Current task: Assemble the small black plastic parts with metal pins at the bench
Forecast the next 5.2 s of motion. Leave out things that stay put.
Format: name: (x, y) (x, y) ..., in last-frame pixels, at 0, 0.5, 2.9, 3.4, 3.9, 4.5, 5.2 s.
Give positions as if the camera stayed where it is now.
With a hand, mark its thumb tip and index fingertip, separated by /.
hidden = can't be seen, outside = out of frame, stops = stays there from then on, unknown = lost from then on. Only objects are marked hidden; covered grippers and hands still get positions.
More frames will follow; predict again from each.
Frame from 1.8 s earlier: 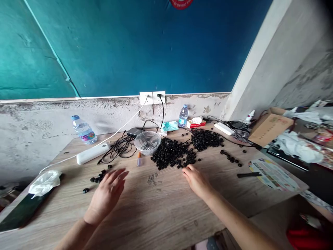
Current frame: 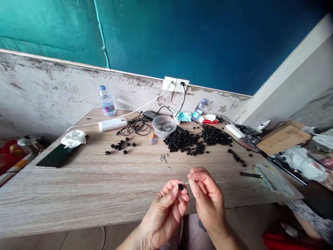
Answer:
small black plastic cap: (181, 187) (193, 197) hidden hidden (225, 196) (228, 211) (219, 213)
small metal pin: (187, 183) (196, 197) hidden hidden (226, 197) (230, 212) hidden
black plastic housing: hidden hidden hidden hidden (270, 188) (239, 215) (225, 216)
left hand: (178, 191)/(179, 185) (194, 200)/(192, 196) unknown
right hand: (192, 182)/(191, 181) (202, 196)/(200, 199) (308, 189)/(302, 185) (244, 159)/(247, 161) (267, 194)/(269, 182) (240, 221)/(242, 213) (230, 221)/(226, 213)

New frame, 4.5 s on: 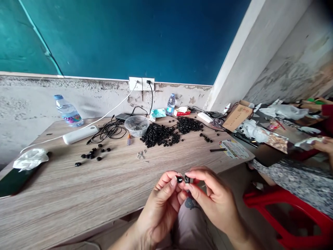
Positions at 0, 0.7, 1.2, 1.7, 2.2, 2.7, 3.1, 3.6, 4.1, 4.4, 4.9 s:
small black plastic cap: (180, 179) (175, 183) (170, 183) (169, 182) (172, 181) (170, 180) (170, 179) (169, 178) (170, 179) (171, 180) (176, 183)
black plastic housing: (187, 179) (179, 184) (173, 184) (172, 182) (175, 181) (173, 181) (172, 180) (172, 179) (173, 181) (173, 181) (177, 183)
left hand: (177, 180)/(178, 176) (172, 181)/(173, 182) (166, 182)/(168, 182) (165, 180)/(168, 182) (168, 179)/(170, 184) (166, 177)/(168, 184) (167, 178)/(169, 178) (166, 177)/(168, 177) (168, 178)/(168, 178) (167, 179)/(167, 181) (168, 181)/(170, 186)
right hand: (189, 184)/(188, 177) (183, 186)/(178, 181) (179, 186)/(175, 182) (179, 185)/(174, 182) (179, 183)/(176, 180) (178, 183)/(173, 179) (177, 182)/(172, 178) (176, 182)/(172, 177) (178, 183)/(173, 179) (177, 185)/(174, 180) (180, 189)/(182, 179)

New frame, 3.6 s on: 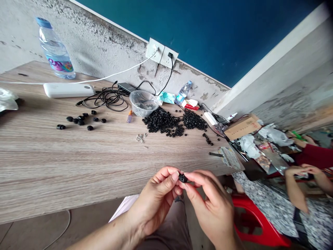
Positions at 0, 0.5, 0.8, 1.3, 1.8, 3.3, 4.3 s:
small black plastic cap: (181, 177) (181, 178) (182, 180) (189, 186) (188, 183) (187, 190) (184, 191)
black plastic housing: (184, 179) (185, 181) (185, 182) (191, 186) (189, 183) (189, 190) (186, 192)
left hand: (178, 175)/(179, 175) (179, 177)/(179, 176) (179, 178)/(178, 180) (183, 182)/(182, 187) (180, 179)/(180, 184) (182, 186)/(182, 193) (181, 189)/(181, 191)
right hand: (188, 183)/(185, 177) (188, 184)/(186, 179) (188, 186)/(188, 182) (190, 191)/(195, 181) (190, 188)/(192, 180) (189, 194)/(191, 186) (185, 194)/(189, 189)

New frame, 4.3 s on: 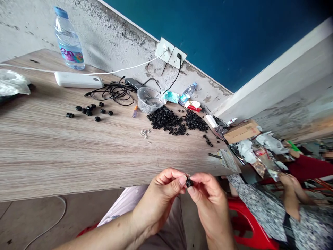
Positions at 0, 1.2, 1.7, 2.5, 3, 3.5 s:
small black plastic cap: (188, 183) (191, 184) (190, 183) (186, 178) (174, 172) (164, 166)
black plastic housing: (189, 183) (192, 185) (191, 184) (186, 178) (176, 172) (165, 166)
right hand: (188, 186)/(193, 181) (188, 188)/(189, 179) (189, 187)/(189, 179) (186, 182)/(186, 176) unknown

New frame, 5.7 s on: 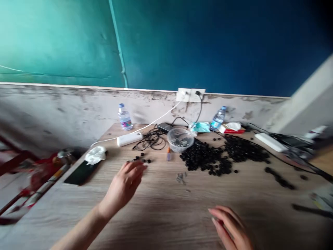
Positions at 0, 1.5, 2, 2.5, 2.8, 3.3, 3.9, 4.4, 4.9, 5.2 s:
small black plastic cap: hidden hidden hidden hidden (187, 178) (190, 232) (189, 224) (215, 242) outside (224, 240)
small metal pin: hidden hidden hidden hidden hidden hidden (193, 195) (204, 217) outside (228, 244)
left hand: (142, 175)/(150, 168) (177, 170)/(179, 173) (181, 157)/(185, 157) (186, 158)/(187, 157) (187, 178)/(186, 177) (188, 231)/(190, 230) (187, 228)/(187, 219) (215, 244)/(211, 237) outside/(208, 244) (224, 244)/(215, 234)
right hand: (217, 224)/(210, 215) (192, 173)/(188, 176) (201, 178)/(199, 181) (202, 172)/(199, 174) (193, 170)/(191, 171) (190, 169)/(188, 172) (196, 188)/(193, 191) (229, 249)/outside outside/(221, 233) (234, 243)/(231, 248)

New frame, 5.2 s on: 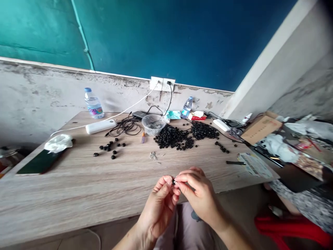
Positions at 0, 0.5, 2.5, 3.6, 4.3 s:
small black plastic cap: (173, 181) hidden hidden (203, 194) (200, 200)
small metal pin: (175, 183) hidden hidden (205, 194) hidden
black plastic housing: hidden hidden (224, 164) (216, 197) (204, 200)
right hand: (179, 181)/(176, 184) (189, 172)/(189, 173) (223, 167)/(222, 162) (218, 201)/(216, 194) (207, 205)/(206, 199)

